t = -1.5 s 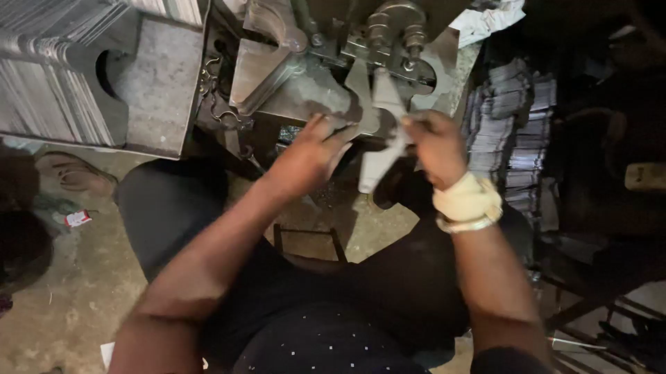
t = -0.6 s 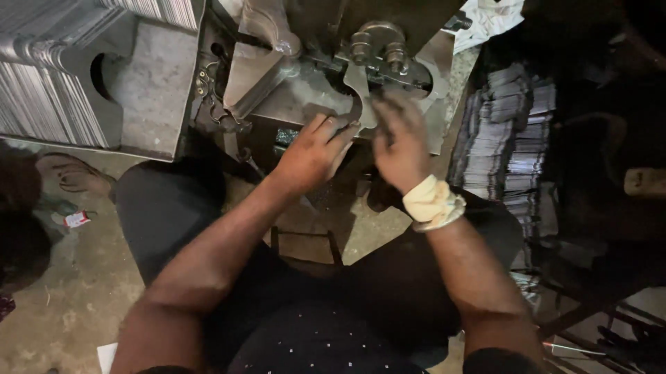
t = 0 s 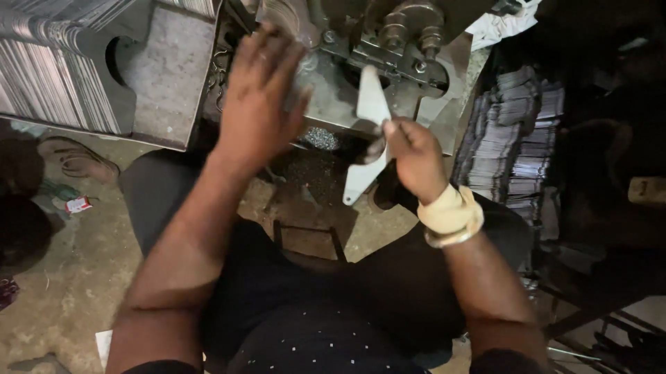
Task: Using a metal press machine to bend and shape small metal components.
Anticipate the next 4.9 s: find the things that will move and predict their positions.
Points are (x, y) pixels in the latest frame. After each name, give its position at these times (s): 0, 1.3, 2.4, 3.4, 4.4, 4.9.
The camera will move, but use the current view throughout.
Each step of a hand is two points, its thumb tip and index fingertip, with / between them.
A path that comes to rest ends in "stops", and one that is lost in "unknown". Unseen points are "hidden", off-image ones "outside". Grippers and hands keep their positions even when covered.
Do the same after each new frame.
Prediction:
flat notched metal plate: (383, 133) (462, 120) (458, 81) (458, 81) hidden hidden
flat notched metal plate: hidden (386, 99) (371, 115) (383, 112) (456, 78) (459, 77)
left hand: (307, 85)/(301, 45) (354, 144)/(373, 116) (359, 151)/(370, 127) (289, 73)/(293, 38) (354, 145)/(369, 118) (362, 144)/(369, 121)
right hand: (383, 131)/(376, 134) (468, 111)/(464, 110) (379, 142)/(370, 119) (386, 92)/(375, 98) (471, 65)/(483, 59) (374, 132)/(366, 104)

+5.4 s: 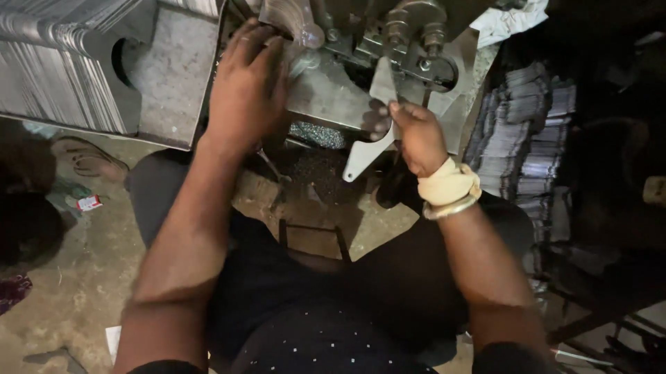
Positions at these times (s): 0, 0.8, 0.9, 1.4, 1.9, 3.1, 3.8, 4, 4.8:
flat notched metal plate: (391, 121) (388, 114) (392, 120) (463, 87) (473, 70) (473, 70) (473, 70) hidden hidden
flat notched metal plate: hidden (379, 107) (378, 102) (391, 96) (389, 97) (386, 111) (462, 113) (466, 98) (481, 82)
left hand: (285, 69)/(281, 38) (346, 156)/(352, 136) (353, 154)/(358, 133) (363, 143)/(374, 116) (363, 143)/(375, 116) (286, 70)/(291, 40) (360, 138)/(369, 115) (360, 150)/(375, 122) (344, 139)/(349, 126)
right hand: (390, 106)/(380, 116) (386, 98)/(381, 104) (393, 105)/(391, 104) (472, 65)/(477, 63) (405, 120)/(403, 92) (388, 93)/(376, 101) (468, 100)/(466, 105) (480, 81)/(482, 78) (361, 126)/(361, 98)

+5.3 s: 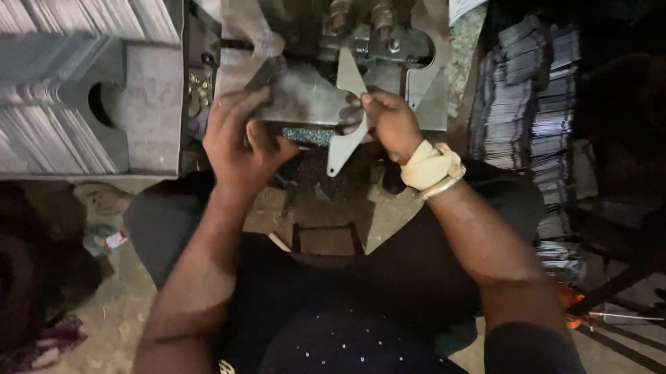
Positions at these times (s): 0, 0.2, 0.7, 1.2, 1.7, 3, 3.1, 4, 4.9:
flat notched metal plate: (364, 112) (358, 106) (350, 101) (433, 67) (459, 61) stops
steel ruler: hidden hidden hidden hidden hidden outside outside (418, 201) (402, 212)
U-shaped metal bracket: hidden hidden hidden hidden hidden outside outside (383, 199) (343, 212)
left hand: (273, 115)/(264, 90) (274, 121)/(273, 108) (288, 125)/(290, 120) (307, 138)/(310, 139) (324, 149)/(314, 157) (593, 319)/(593, 303) (578, 297)/(569, 292) (371, 226)/(363, 225) (331, 235)/(333, 226)
right hand: (366, 94)/(352, 100) (356, 82)/(346, 93) (355, 85)/(348, 89) (439, 56)/(437, 55) (481, 111)/(494, 96) outside outside (538, 224)/outside outside

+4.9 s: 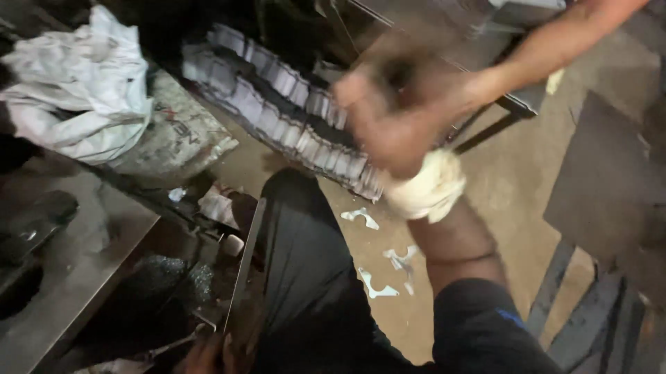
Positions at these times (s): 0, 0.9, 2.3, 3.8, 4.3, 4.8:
steel ruler: (243, 270) (142, 266) (161, 246) (175, 263) (179, 264) (183, 260)
U-shaped metal bracket: (208, 326) hidden (184, 328) (213, 316) (217, 320) (220, 318)
left hand: (240, 337)/(234, 329) (205, 367)/(193, 350) (172, 323)/(151, 309) (204, 302)/(188, 287) (202, 304)/(190, 290) (206, 302)/(197, 288)
right hand: (355, 96)/(499, 76) (183, 281)/(185, 282) (196, 280)/(199, 275) (186, 281)/(189, 276) (187, 283)/(191, 275) (193, 282)/(193, 274)

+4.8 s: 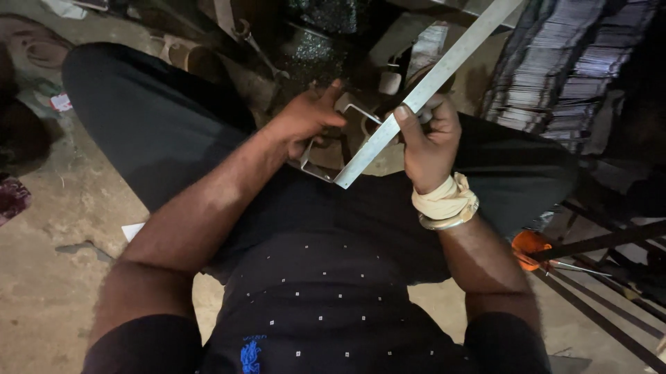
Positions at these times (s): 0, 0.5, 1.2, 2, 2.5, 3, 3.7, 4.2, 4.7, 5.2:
steel ruler: (431, 87) (438, 85) (411, 133) (413, 130) (418, 128) (450, 95) (449, 106) stops
U-shaped metal bracket: (324, 131) (322, 132) (311, 149) (295, 132) (314, 143) (335, 118) (333, 128) stops
left hand: (343, 113)/(341, 88) (346, 108)/(334, 90) (336, 141)/(338, 126) (316, 129)/(324, 111) (337, 133)/(338, 112) (360, 117)/(357, 111) (359, 117)/(360, 91) (362, 101)/(357, 99) (361, 97)/(352, 105) (362, 98)/(352, 104)
right hand: (401, 108)/(410, 104) (401, 113)/(410, 112) (401, 136)/(406, 133) (400, 139)/(402, 134) (395, 139)/(400, 132) (418, 111)/(425, 117) (420, 118)/(425, 119) stops

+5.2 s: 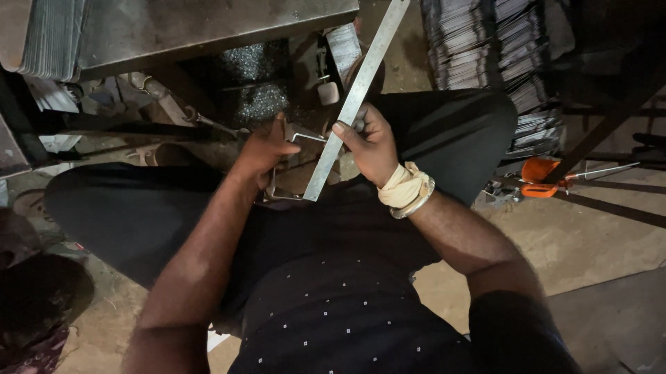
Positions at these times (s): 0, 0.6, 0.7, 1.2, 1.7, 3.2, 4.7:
steel ruler: (357, 96) (357, 92) (363, 96) (333, 130) stops
U-shaped metal bracket: (280, 164) (280, 162) (276, 159) (248, 174) (249, 180) (252, 178) (258, 183)
left hand: (290, 125)/(290, 132) (289, 120)/(288, 119) (294, 132)/(290, 119) (262, 152)/(262, 144) (260, 153)/(265, 149) (269, 164)/(266, 142) (276, 169)/(280, 144)
right hand: (336, 124)/(340, 121) (338, 123)/(343, 118) (342, 123)/(347, 113) (324, 148)/(323, 137) stops

